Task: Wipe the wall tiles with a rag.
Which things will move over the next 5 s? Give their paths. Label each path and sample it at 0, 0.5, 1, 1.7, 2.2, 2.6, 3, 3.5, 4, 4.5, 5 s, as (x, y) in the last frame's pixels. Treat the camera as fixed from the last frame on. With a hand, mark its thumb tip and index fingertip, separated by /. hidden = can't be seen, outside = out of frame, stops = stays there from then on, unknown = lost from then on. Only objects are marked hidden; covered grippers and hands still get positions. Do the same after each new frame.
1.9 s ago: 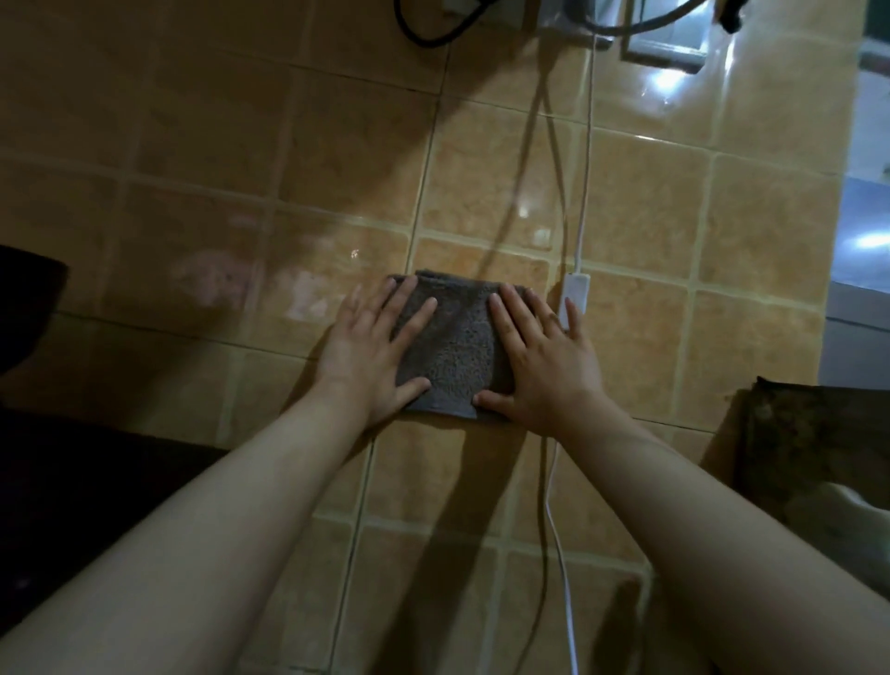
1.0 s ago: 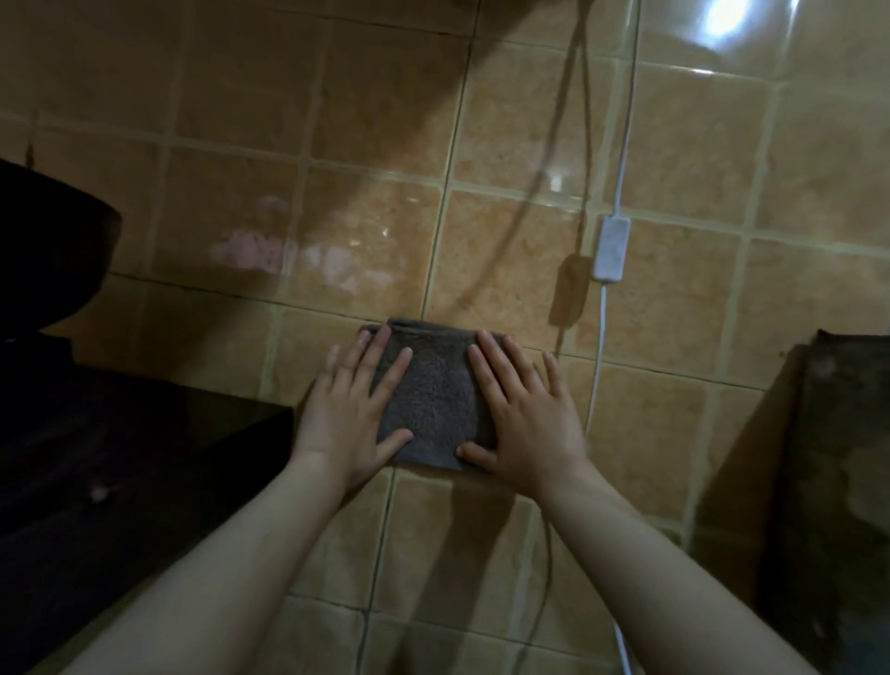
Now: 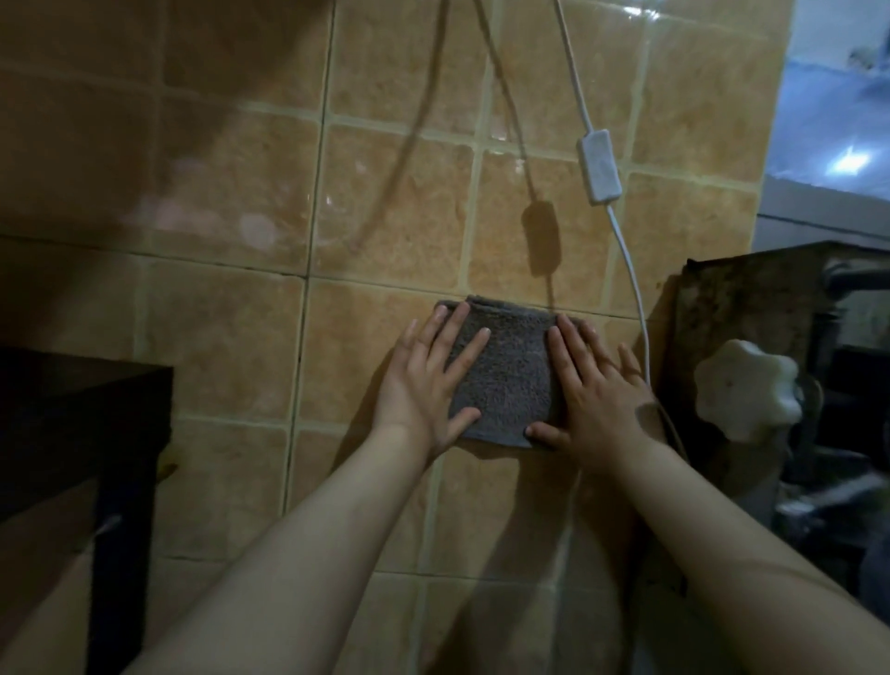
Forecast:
folded gray rag: (508, 373) (497, 431) (447, 419) (309, 465) (280, 524) (290, 523) (367, 509) (470, 529) (486, 567) (418, 593) (318, 614)
left hand: (487, 399)/(485, 318) (473, 455)/(473, 379) (425, 444)/(424, 369) (291, 494)/(256, 424) (265, 554)/(229, 477) (276, 549)/(241, 481) (346, 537)/(326, 462) (451, 560)/(445, 487) (453, 604)/(456, 522) (385, 633)/(384, 566) (295, 655)/(283, 585)
right hand: (521, 423)/(556, 329) (512, 485)/(550, 399) (464, 461)/(496, 355) (340, 524)/(357, 408) (316, 578)/(332, 465) (328, 582)/(335, 465) (406, 576)/(417, 457) (503, 592)/(522, 480) (510, 620)/(532, 522) (446, 653)/(467, 546) outside/(369, 560)

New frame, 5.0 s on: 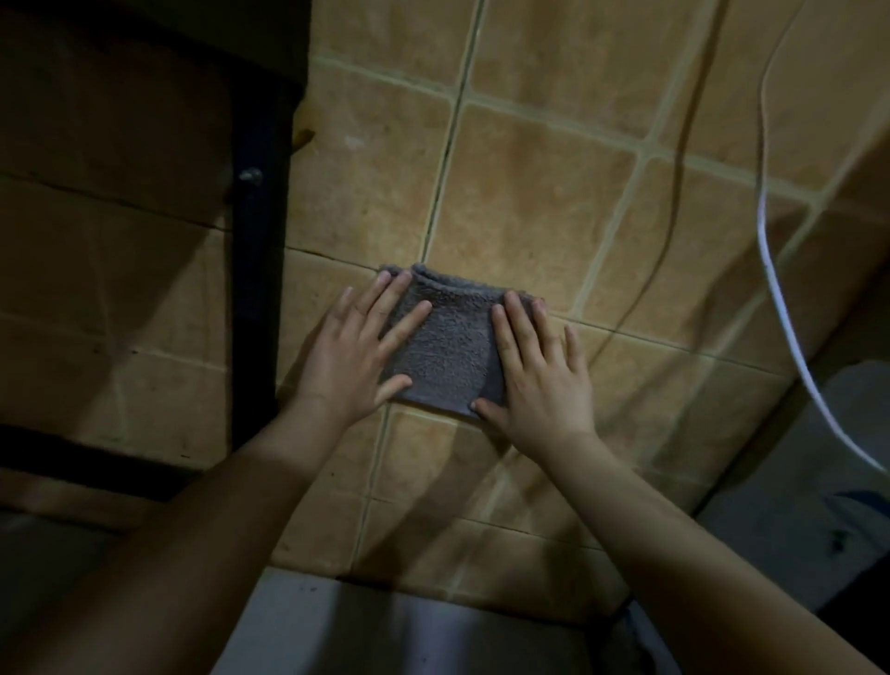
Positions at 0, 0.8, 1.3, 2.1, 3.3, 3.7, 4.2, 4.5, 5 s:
folded gray rag: (449, 342) (402, 408) (415, 410) (522, 397) (538, 452) (478, 452) (417, 456) (392, 467) (375, 483)
left hand: (419, 377)/(428, 296) (373, 434)/(377, 369) (390, 435)/(389, 369) (492, 422)/(512, 355) (502, 476)/(538, 428) (443, 476)/(475, 421) (388, 478)/(404, 432) (368, 491)/(378, 439) (351, 505)/(355, 456)
right hand: (476, 409)/(507, 301) (428, 459)/(449, 374) (451, 465)/(470, 371) (541, 451)/(590, 363) (541, 499)/(599, 428) (485, 501)/(536, 429) (437, 506)/(471, 429) (415, 516)/(443, 441) (399, 528)/(421, 457)

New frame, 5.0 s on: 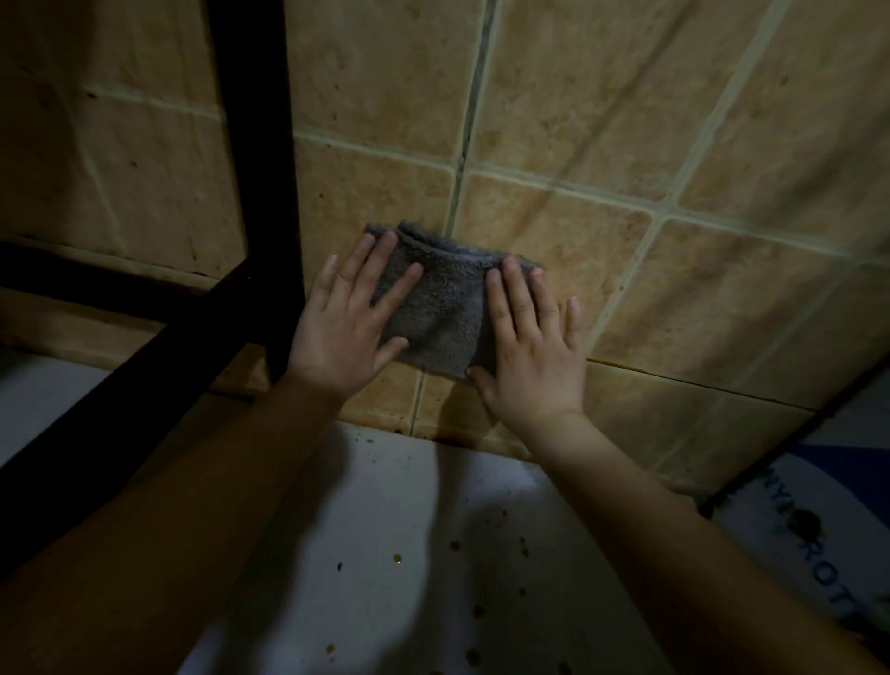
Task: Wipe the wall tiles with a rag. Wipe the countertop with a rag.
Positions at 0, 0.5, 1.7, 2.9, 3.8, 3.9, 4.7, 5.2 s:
folded gray rag: (441, 303) (443, 308) (630, 377) (434, 364) (412, 424) (396, 449) (383, 480) (419, 494)
left hand: (411, 336)/(415, 255) (415, 344)/(422, 259) (573, 423)/(619, 343) (381, 382)/(396, 335) (387, 417)/(389, 370) (374, 443)/(370, 410) (383, 499)/(365, 426) (413, 517)/(397, 441)
right hand: (471, 367)/(504, 262) (481, 379)/(516, 266) (645, 434)/(703, 339) (493, 376)/(486, 331) (448, 455)/(449, 372) (434, 471)/(437, 394) (390, 506)/(394, 441) (429, 527)/(437, 454)

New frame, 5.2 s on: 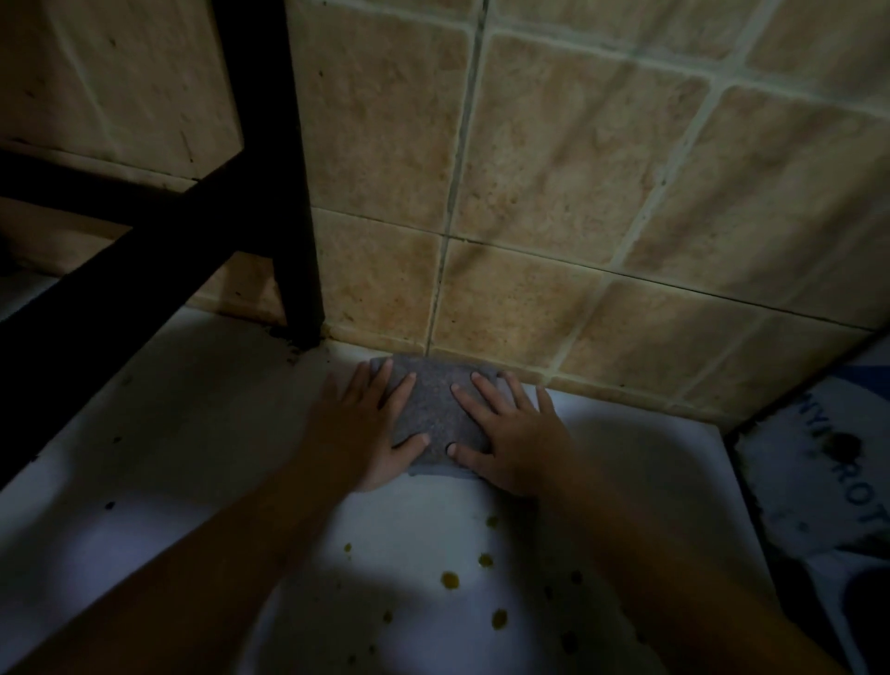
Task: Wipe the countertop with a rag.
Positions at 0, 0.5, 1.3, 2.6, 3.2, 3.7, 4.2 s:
folded gray rag: (435, 415) (501, 448) (574, 442) (609, 534) (651, 475) (682, 550) (700, 647)
left hand: (430, 434)/(413, 365) (499, 470)/(478, 393) (566, 455)/(551, 388) (602, 554)/(586, 465) (647, 496)/(629, 423) (674, 574)/(655, 482) (695, 674)/(677, 559)
right hand: (446, 446)/(455, 378) (524, 491)/(523, 412) (590, 473)/(598, 411) (630, 568)/(638, 488) (665, 506)/(674, 441) (698, 596)/(711, 513) outside/(747, 603)

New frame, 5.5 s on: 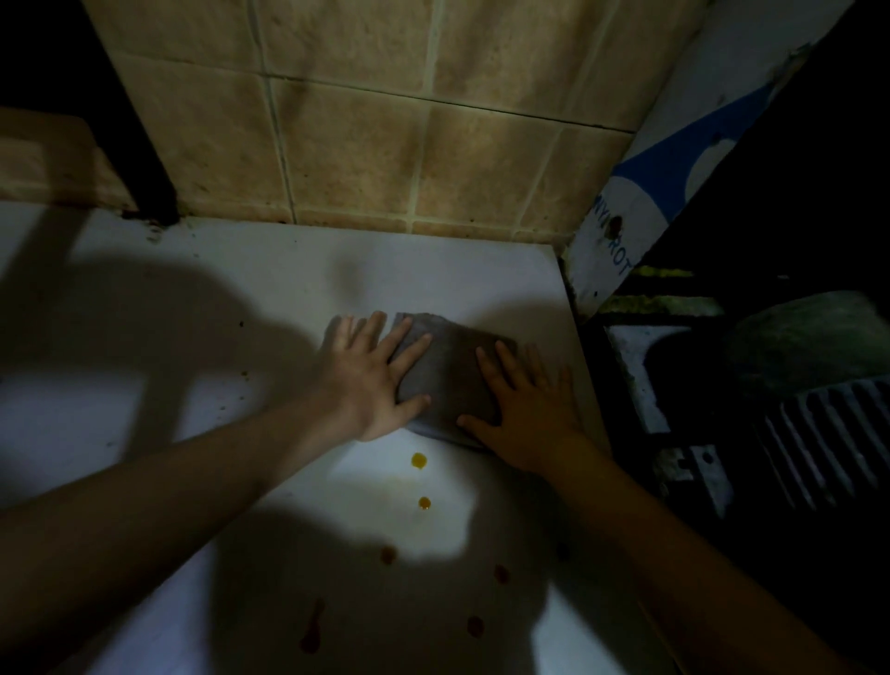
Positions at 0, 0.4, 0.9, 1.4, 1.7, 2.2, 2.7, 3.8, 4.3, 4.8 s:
folded gray rag: (445, 380) (398, 355) (340, 370) (291, 384) (254, 358) (224, 345) (213, 411) (242, 449) (284, 468) (300, 484)
left hand: (433, 387)/(431, 321) (382, 366)/(377, 301) (327, 389)/(308, 321) (280, 399)/(250, 331) (234, 377)/(213, 308) (212, 368)/(180, 305) (209, 437)/(161, 370) (237, 487)/(194, 398) (275, 513)/(234, 438) (285, 514)/(261, 413)
right hand: (458, 411)/(481, 341) (410, 383)/(430, 314) (353, 397)/(368, 321) (304, 409)/(315, 329) (269, 380)/(279, 305) (238, 367)/(251, 292) (235, 441)/(244, 353) (272, 468)/(270, 372) (307, 508)/(322, 399) (316, 528)/(330, 407)

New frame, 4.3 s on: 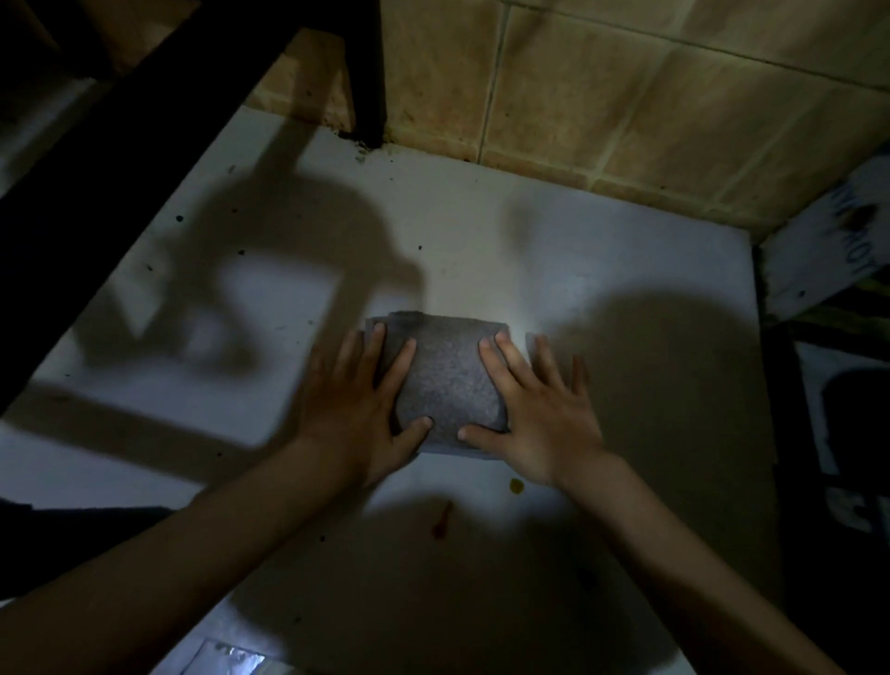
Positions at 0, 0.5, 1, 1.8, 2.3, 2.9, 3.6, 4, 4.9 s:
folded gray rag: (441, 383) (454, 400) (494, 376) (524, 448) (546, 488) (628, 498) (673, 571) (668, 639) (610, 597)
left hand: (429, 418)/(401, 346) (441, 421)/(432, 330) (482, 400)/(471, 327) (514, 479)/(502, 392) (525, 524)/(519, 428) (624, 526)/(629, 425) (691, 624)/(678, 508) outside/(649, 562) (589, 643)/(578, 512)
right hand: (456, 422)/(485, 331) (461, 442)/(492, 340) (509, 412)/(533, 316) (530, 505)/(575, 389) (551, 546)/(593, 425) (632, 557)/(685, 442) (691, 643)/(746, 517) outside/(755, 594) outside/(681, 557)

